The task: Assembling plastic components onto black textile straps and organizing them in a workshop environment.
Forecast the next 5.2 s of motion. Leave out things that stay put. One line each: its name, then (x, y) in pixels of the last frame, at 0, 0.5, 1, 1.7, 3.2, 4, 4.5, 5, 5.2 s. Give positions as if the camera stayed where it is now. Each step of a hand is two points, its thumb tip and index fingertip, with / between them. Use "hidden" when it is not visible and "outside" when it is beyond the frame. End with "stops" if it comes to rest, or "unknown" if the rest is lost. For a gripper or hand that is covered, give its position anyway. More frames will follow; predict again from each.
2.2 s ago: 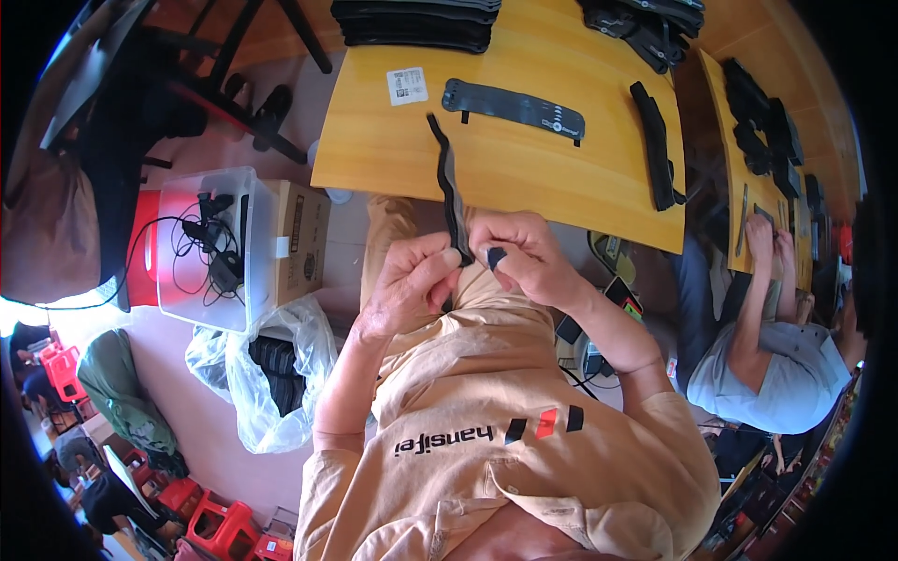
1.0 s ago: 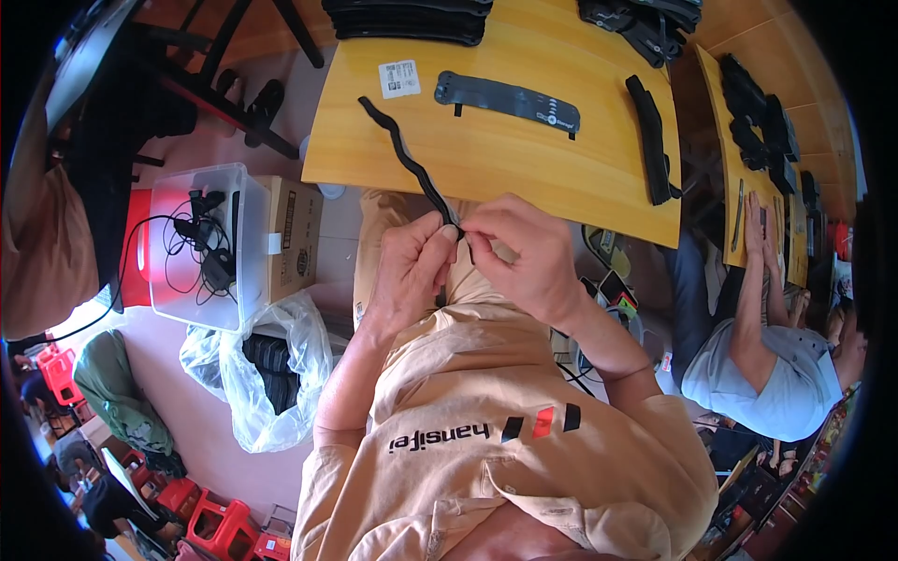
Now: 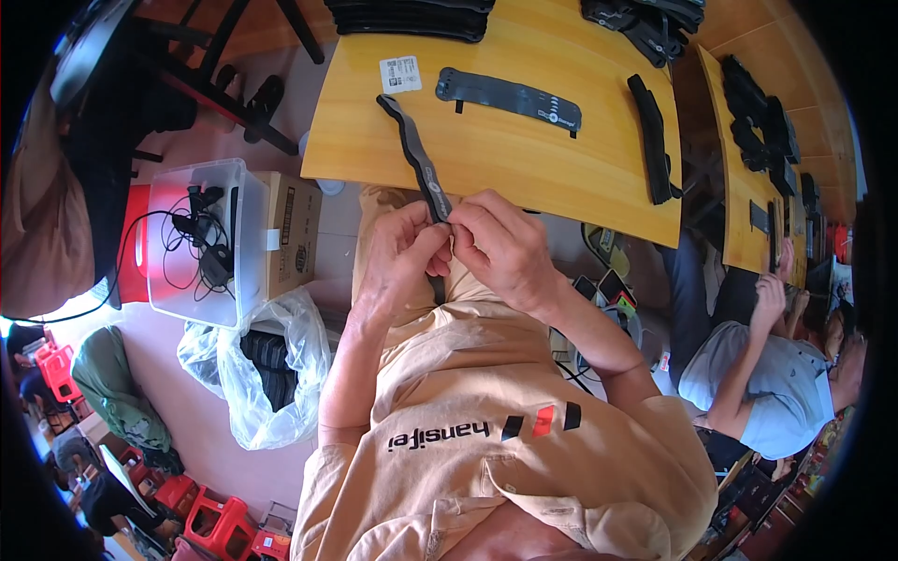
bunch of grey-black hook-and-loop straps: (418, 158) (419, 155) (411, 154) (408, 152) (406, 152) (381, 169) (373, 170) (382, 166) (410, 165)
left hand: (442, 225)/(450, 235) (435, 227)/(441, 240) (426, 225)/(437, 230) (428, 217)/(436, 228) (417, 225)/(427, 235) (409, 201)/(429, 213) (427, 209)/(430, 218) (430, 210)/(437, 217) (430, 213)/(438, 231)
right hand: (461, 232)/(461, 220) (458, 238)/(451, 221) (454, 220)/(447, 212) (449, 218)/(444, 209) (443, 236)/(432, 217) (454, 222)/(444, 215) (456, 235)/(449, 227) (456, 233)/(454, 228) (455, 237)/(455, 235)

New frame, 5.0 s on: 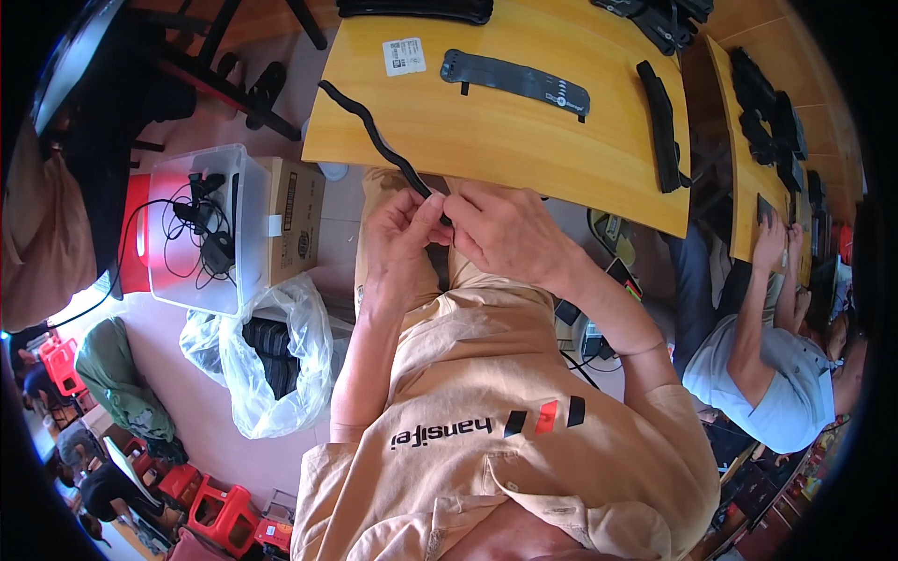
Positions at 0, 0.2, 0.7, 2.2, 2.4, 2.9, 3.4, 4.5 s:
bunch of grey-black hook-and-loop straps: (384, 149) (412, 148) (433, 154) (416, 143) (421, 140) (421, 146) (424, 147) (406, 176)
left hand: (434, 194)/(441, 201) (434, 197)/(442, 215) (448, 218)/(437, 237) (434, 236)/(422, 243) (423, 241)/(414, 246) (427, 254)/(420, 253) (424, 244)/(420, 249) (424, 235)/(421, 264)
right hand: (461, 217)/(459, 212) (460, 221)/(460, 220) (456, 226)/(456, 236) (454, 233)/(456, 230) (448, 241)/(450, 239) (444, 250)/(451, 243) (440, 247)/(447, 243) (446, 234)/(454, 245)

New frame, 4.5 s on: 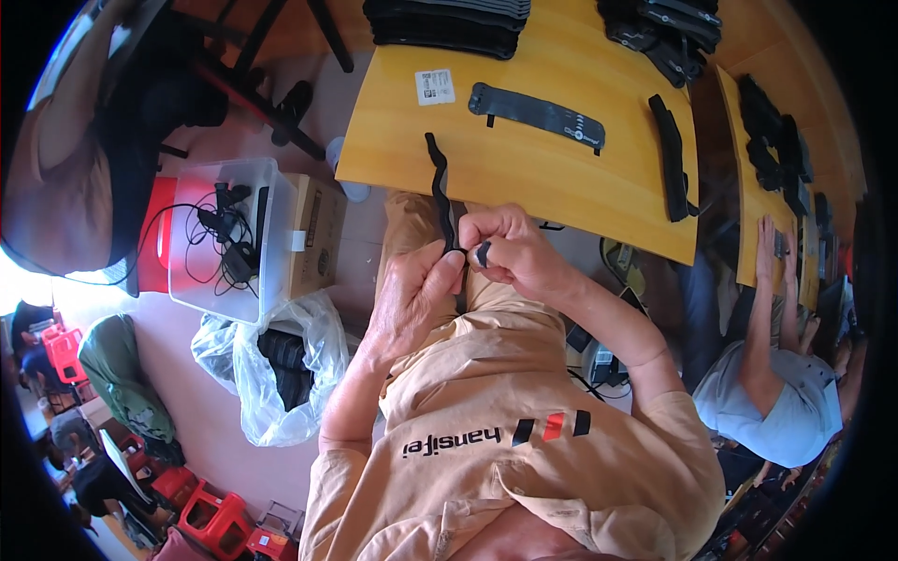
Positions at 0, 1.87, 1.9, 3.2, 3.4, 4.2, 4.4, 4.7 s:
bunch of grey-black hook-and-loop straps: (442, 199) (485, 222) (483, 219) (407, 136) (401, 121) stops
grey strap with white logo: hidden hidden hidden (573, 218) (575, 221) (556, 205) (549, 188) (530, 150)
left hand: (454, 254)/(449, 282) (445, 254)/(447, 288) (444, 261)/(443, 294) (407, 186)/(436, 215) (394, 203)/(411, 227) (561, 210)/(551, 209) (508, 186)/(499, 184) (476, 138)/(470, 135)
right hand: (475, 255)/(482, 265) (476, 243)/(471, 256) (485, 236)/(477, 251) (637, 233)/(625, 216) (636, 237)/(623, 217) (600, 217)/(593, 201) (614, 203)/(610, 196) (601, 177)/(601, 170)

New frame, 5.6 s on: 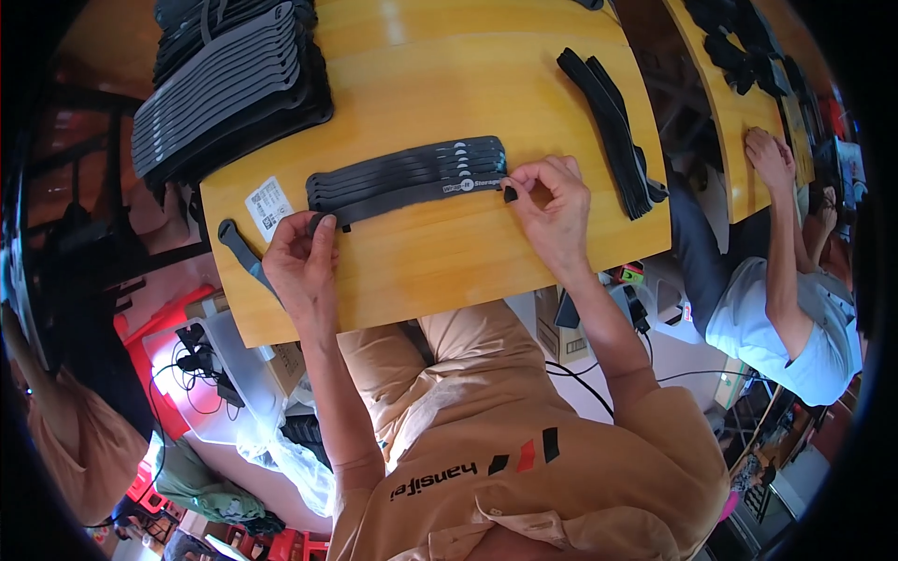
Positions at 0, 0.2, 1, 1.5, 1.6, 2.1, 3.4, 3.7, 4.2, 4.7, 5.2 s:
bunch of grey-black hook-and-loop straps: (255, 266) (255, 266) (255, 266) (255, 266) (255, 266) (255, 266) (255, 266) (255, 266) (269, 282) (287, 333) (296, 342)
grey strap with white logo: (407, 198) (409, 196) (410, 196) (411, 194) (411, 195) (410, 197) (389, 224) stops
left hand: (329, 218)/(322, 219) (328, 218)/(322, 219) (326, 213)/(320, 216) (323, 210)/(316, 212) (323, 210)/(316, 212) (321, 211)/(301, 210) (377, 210)/(308, 162) (242, 347)/(250, 323) (312, 325)/(338, 309) (336, 340)/(344, 321) (365, 354)/(365, 330)
right hand: (510, 184)/(517, 182) (512, 185)/(519, 182) (510, 182)/(516, 180) (509, 181)/(516, 180) (508, 181)/(516, 180) (508, 179)/(514, 179) (458, 199)/(464, 138) (365, 331)/(338, 307) (353, 317)/(326, 309) (381, 347)/(361, 347) (402, 365)/(392, 365)

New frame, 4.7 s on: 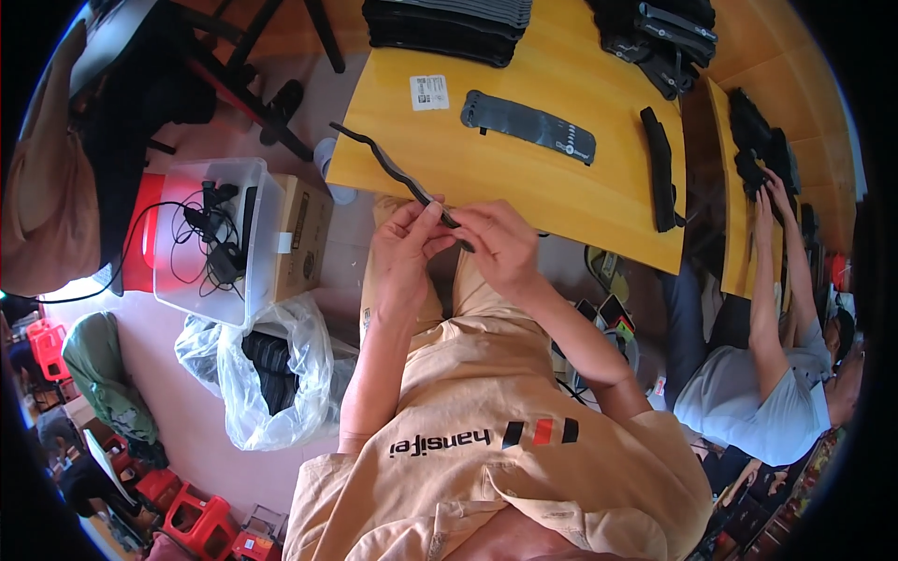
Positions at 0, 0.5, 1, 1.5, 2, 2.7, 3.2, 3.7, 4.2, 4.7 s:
bunch of grey-black hook-and-loop straps: (397, 174) (418, 172) (419, 168) (415, 172) (426, 174) (470, 181) (484, 240) (439, 338) (195, 228) (391, 129)
grey strap with white logo: hidden hidden hidden hidden hidden hidden hidden (491, 311) (538, 291) (496, 237)
left hand: (431, 205)/(439, 199) (462, 217)/(461, 209) (474, 222)/(467, 209) (477, 222)/(472, 210) (483, 227)/(482, 243) (478, 250)/(475, 273) (507, 311)/(472, 315) (402, 327)/(386, 362) (161, 299)/(176, 317) (391, 183)/(413, 199)
right hand: (468, 228)/(462, 210) (491, 239)/(490, 228) (495, 239)/(494, 229) (498, 234)/(497, 224) (495, 233)/(496, 227) (488, 272)/(502, 253) (505, 304)/(503, 311) (526, 306)/(536, 323) (562, 285)/(564, 297) (560, 261)/(554, 247)

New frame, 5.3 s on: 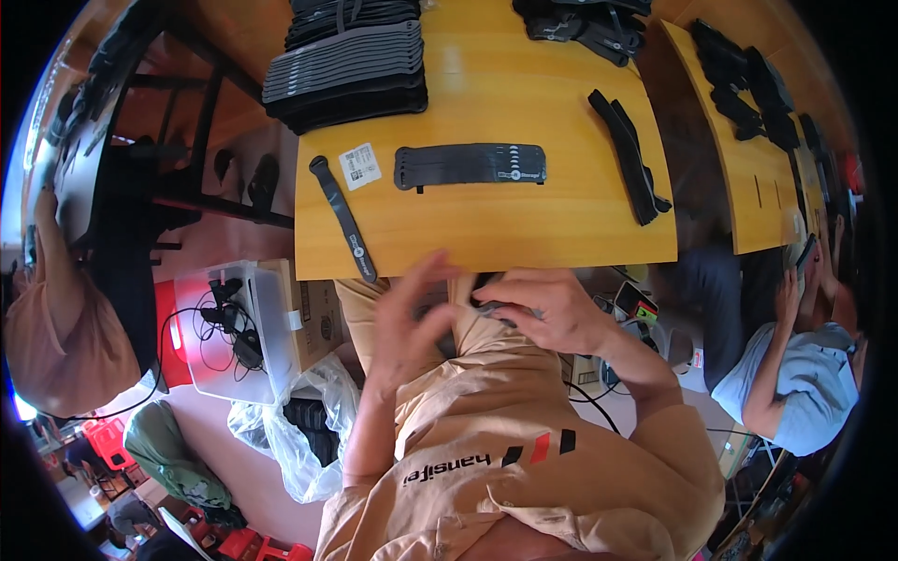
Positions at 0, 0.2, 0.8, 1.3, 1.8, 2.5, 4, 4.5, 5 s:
grey strap with white logo: (485, 300) (471, 288) (468, 184) (472, 180) (471, 177) (475, 180) (489, 180) (467, 180) (467, 180)
left hand: (440, 279)/(440, 272) (467, 304)/(467, 296) (407, 192)/(402, 190) (401, 190)/(398, 184) (401, 189)/(395, 184) (402, 187)/(393, 183) (510, 213)/(493, 152) (488, 194)/(469, 145) (464, 180)/(430, 135)
right hand: (508, 306)/(491, 292) (531, 268)/(522, 255) (542, 194)/(542, 186) (545, 192)/(545, 180) (546, 189)/(551, 178) (544, 188)/(551, 179) (545, 181)/(547, 177) (496, 173)/(504, 136) (493, 172)/(505, 131)

